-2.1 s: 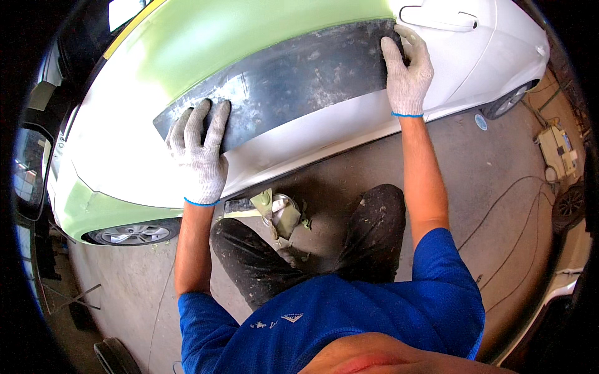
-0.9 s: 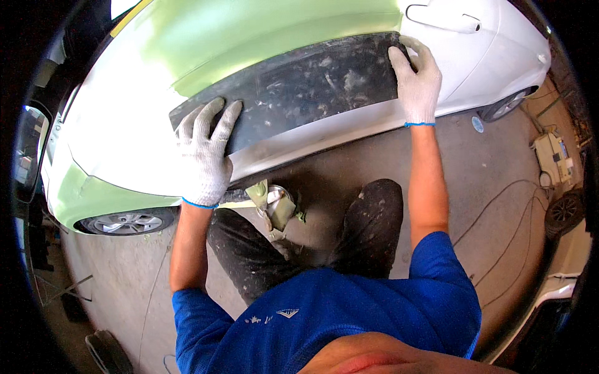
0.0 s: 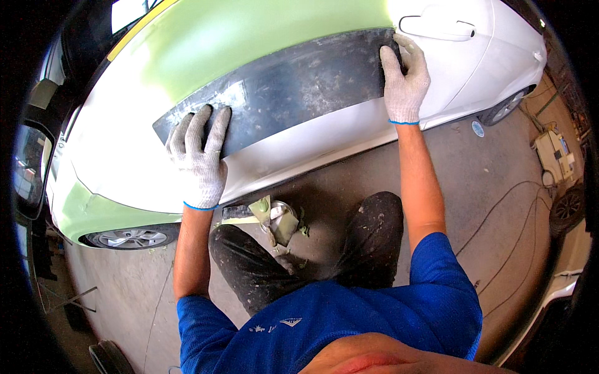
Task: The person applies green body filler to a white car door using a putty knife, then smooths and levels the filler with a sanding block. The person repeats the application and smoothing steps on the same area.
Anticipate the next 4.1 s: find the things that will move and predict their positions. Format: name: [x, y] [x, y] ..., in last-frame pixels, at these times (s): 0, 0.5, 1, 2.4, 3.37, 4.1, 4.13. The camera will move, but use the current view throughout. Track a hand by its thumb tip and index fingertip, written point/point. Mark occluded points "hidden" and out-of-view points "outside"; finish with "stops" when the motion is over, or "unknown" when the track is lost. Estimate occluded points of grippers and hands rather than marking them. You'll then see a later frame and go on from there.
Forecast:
long dark flexible metal spreader blade: [277, 92] [276, 89] [278, 93] [280, 106] [318, 183] [290, 157] [286, 151]
left hand: [203, 152]/[226, 110] [205, 151]/[228, 109] [211, 150]/[232, 110] [216, 159]/[236, 121] [258, 230]/[266, 205] [221, 207]/[233, 179] [218, 204]/[230, 175]
right hand: [382, 50]/[392, 39] [383, 49]/[393, 37] [388, 47]/[397, 36] [387, 58]/[396, 47] [393, 141]/[396, 124] [396, 110]/[406, 111] [395, 105]/[405, 106]

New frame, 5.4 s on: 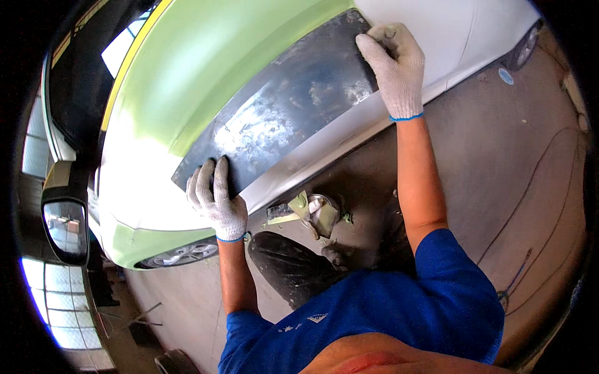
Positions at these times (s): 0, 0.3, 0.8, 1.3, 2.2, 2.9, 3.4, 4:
long dark flexible metal spreader blade: [273, 108] [279, 101] [276, 95] [288, 96] [277, 102] [266, 106] [263, 99] [278, 110]
left hand: [220, 184]/[222, 159] [221, 178]/[225, 154] [221, 160]/[220, 145] [227, 183]/[234, 153] [219, 181]/[224, 150] [218, 178]/[223, 148] [220, 168]/[225, 138] [231, 179]/[239, 144]
right hand: [360, 38]/[368, 38] [370, 41]/[372, 32] [359, 31]/[364, 27] [373, 36]/[377, 32] [362, 31]/[368, 28] [357, 38]/[366, 34] [356, 31]/[363, 25] [366, 40]/[375, 37]

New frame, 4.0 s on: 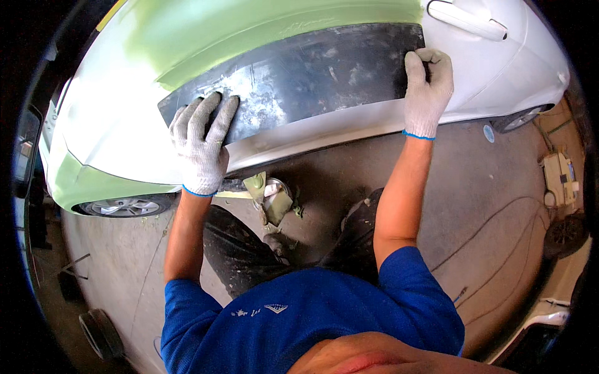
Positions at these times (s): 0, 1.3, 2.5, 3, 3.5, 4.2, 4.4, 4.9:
long dark flexible metal spreader blade: [295, 79] [282, 59] [291, 61] [288, 58] [289, 59] [283, 60] [282, 60] [288, 84]
left hand: [207, 137]/[234, 100] [198, 118]/[223, 78] [200, 119]/[226, 81] [201, 112]/[224, 79] [208, 115]/[230, 79] [208, 113]/[230, 76] [207, 111]/[232, 76] [211, 134]/[237, 93]
right hand: [409, 53]/[417, 54] [401, 34]/[410, 38] [411, 39]/[420, 43] [408, 35]/[417, 39] [410, 35]/[417, 40] [412, 34]/[420, 38] [413, 33]/[421, 37] [415, 48]/[422, 53]

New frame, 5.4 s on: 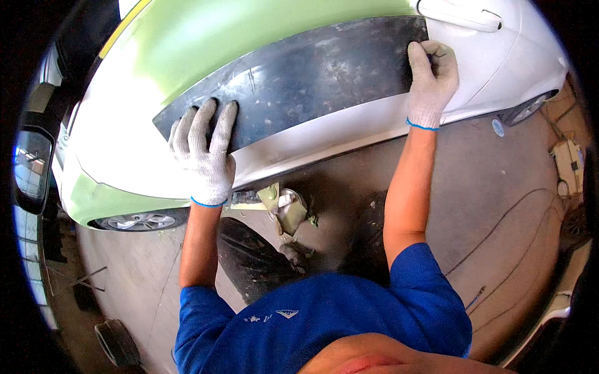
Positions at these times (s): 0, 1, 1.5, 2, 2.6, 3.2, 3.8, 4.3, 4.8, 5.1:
long dark flexible metal spreader blade: [295, 79] [292, 69] [289, 73] [309, 107] [329, 116] [306, 101] [313, 141] [299, 177] [280, 115] [278, 87]
left hand: [208, 144]/[232, 104] [212, 136]/[231, 97] [213, 137]/[234, 98] [223, 165]/[250, 123] [249, 182]/[269, 147] [231, 173]/[247, 133] [266, 201]/[261, 175] [245, 229]/[248, 201] [212, 172]/[228, 140] [207, 146]/[226, 111]
right hand: [410, 45]/[418, 48] [404, 37]/[413, 40] [405, 38]/[413, 40] [412, 59]/[419, 62] [424, 68]/[427, 68] [415, 53]/[419, 53] [406, 74]/[411, 73] [393, 118]/[401, 115] [404, 69]/[413, 69] [398, 46]/[406, 48]

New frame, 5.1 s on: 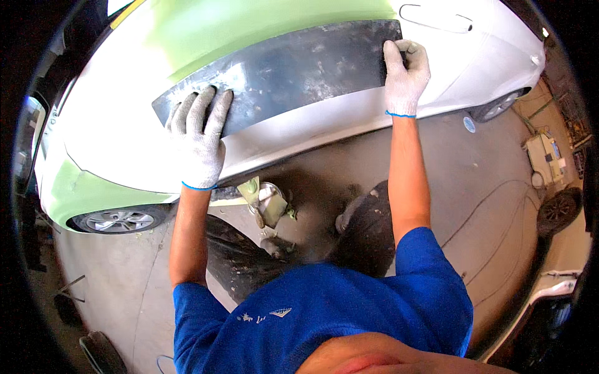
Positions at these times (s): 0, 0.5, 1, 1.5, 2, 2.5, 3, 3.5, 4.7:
long dark flexible metal spreader blade: [279, 73] [281, 63] [285, 61] [285, 62] [288, 65] [285, 87] [300, 98] [298, 86] [273, 183]
left hand: [203, 129]/[228, 92] [205, 119]/[231, 83] [211, 119]/[236, 81] [212, 117]/[237, 80] [208, 113]/[235, 78] [206, 130]/[238, 92] [220, 155]/[247, 114] [214, 143]/[240, 106] [278, 221]/[256, 193]
right hand: [386, 45]/[392, 47] [386, 36]/[393, 39] [390, 35]/[396, 38] [391, 34]/[397, 38] [392, 34]/[399, 36] [391, 46]/[395, 49] [391, 61]/[396, 64] [394, 57]/[399, 61] [283, 167]/[281, 158]

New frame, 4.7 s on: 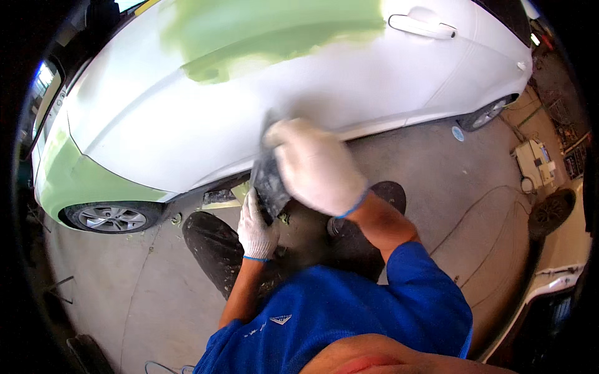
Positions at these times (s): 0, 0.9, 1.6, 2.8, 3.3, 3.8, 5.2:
long dark flexible metal spreader blade: [269, 173] [237, 226] [217, 230] [275, 185] [290, 122] [291, 81] [285, 84]
left hand: [271, 216]/[251, 188] [253, 236]/[246, 225] [259, 234]/[254, 224] [270, 208]/[288, 194] [222, 162]/[253, 127] [234, 117]/[267, 86] [230, 115]/[260, 84]
right hand: [281, 147]/[280, 139] [164, 337]/[153, 326] [223, 240]/[215, 226] [303, 202]/[307, 188] [329, 123]/[317, 107] [335, 85]/[315, 68] [339, 85]/[312, 70]

